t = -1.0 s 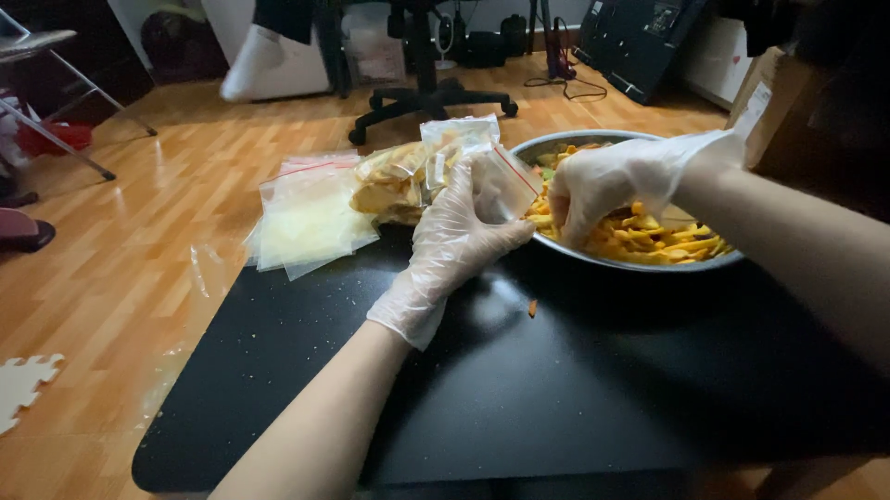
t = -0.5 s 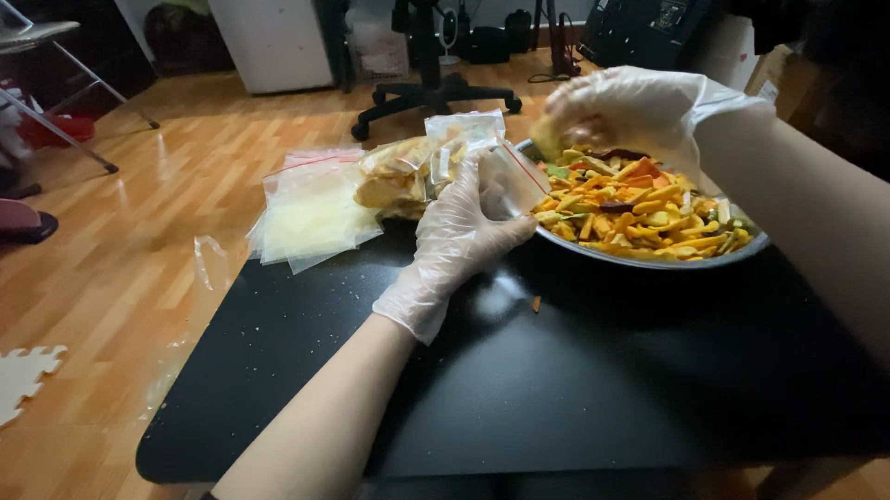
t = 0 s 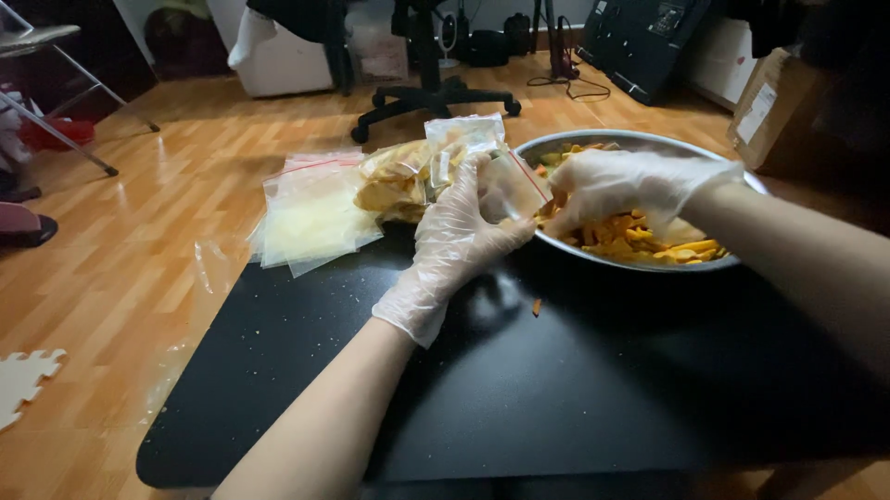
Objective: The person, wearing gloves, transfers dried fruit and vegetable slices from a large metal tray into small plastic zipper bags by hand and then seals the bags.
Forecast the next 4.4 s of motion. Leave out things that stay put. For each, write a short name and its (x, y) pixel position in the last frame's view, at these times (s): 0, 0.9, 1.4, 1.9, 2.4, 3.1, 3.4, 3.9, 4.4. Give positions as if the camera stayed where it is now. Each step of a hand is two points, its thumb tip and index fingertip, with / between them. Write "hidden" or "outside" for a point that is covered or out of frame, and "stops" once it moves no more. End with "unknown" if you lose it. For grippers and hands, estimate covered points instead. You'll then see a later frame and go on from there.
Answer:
orange dried vegetable stick: hidden hidden hidden hidden (524, 146) (505, 206) stops
green dried vegetable slice: hidden hidden hidden hidden hidden hidden (567, 144) (495, 190) (494, 186)
left hand: (535, 220)/(491, 163) (518, 151)/(499, 169) (521, 169)/(482, 164) (531, 191)/(478, 153) (535, 204)/(488, 164) (526, 203)/(481, 155) (527, 203)/(478, 148) (527, 204)/(489, 165) (524, 203)/(484, 161)
right hand: (547, 235)/(565, 218) (567, 212)/(564, 198) (512, 141)/(529, 150) (583, 198)/(581, 185) (533, 132)/(534, 142) (557, 199)/(558, 181) (564, 152)/(567, 147) (553, 147)/(560, 145) (574, 193)/(565, 169)

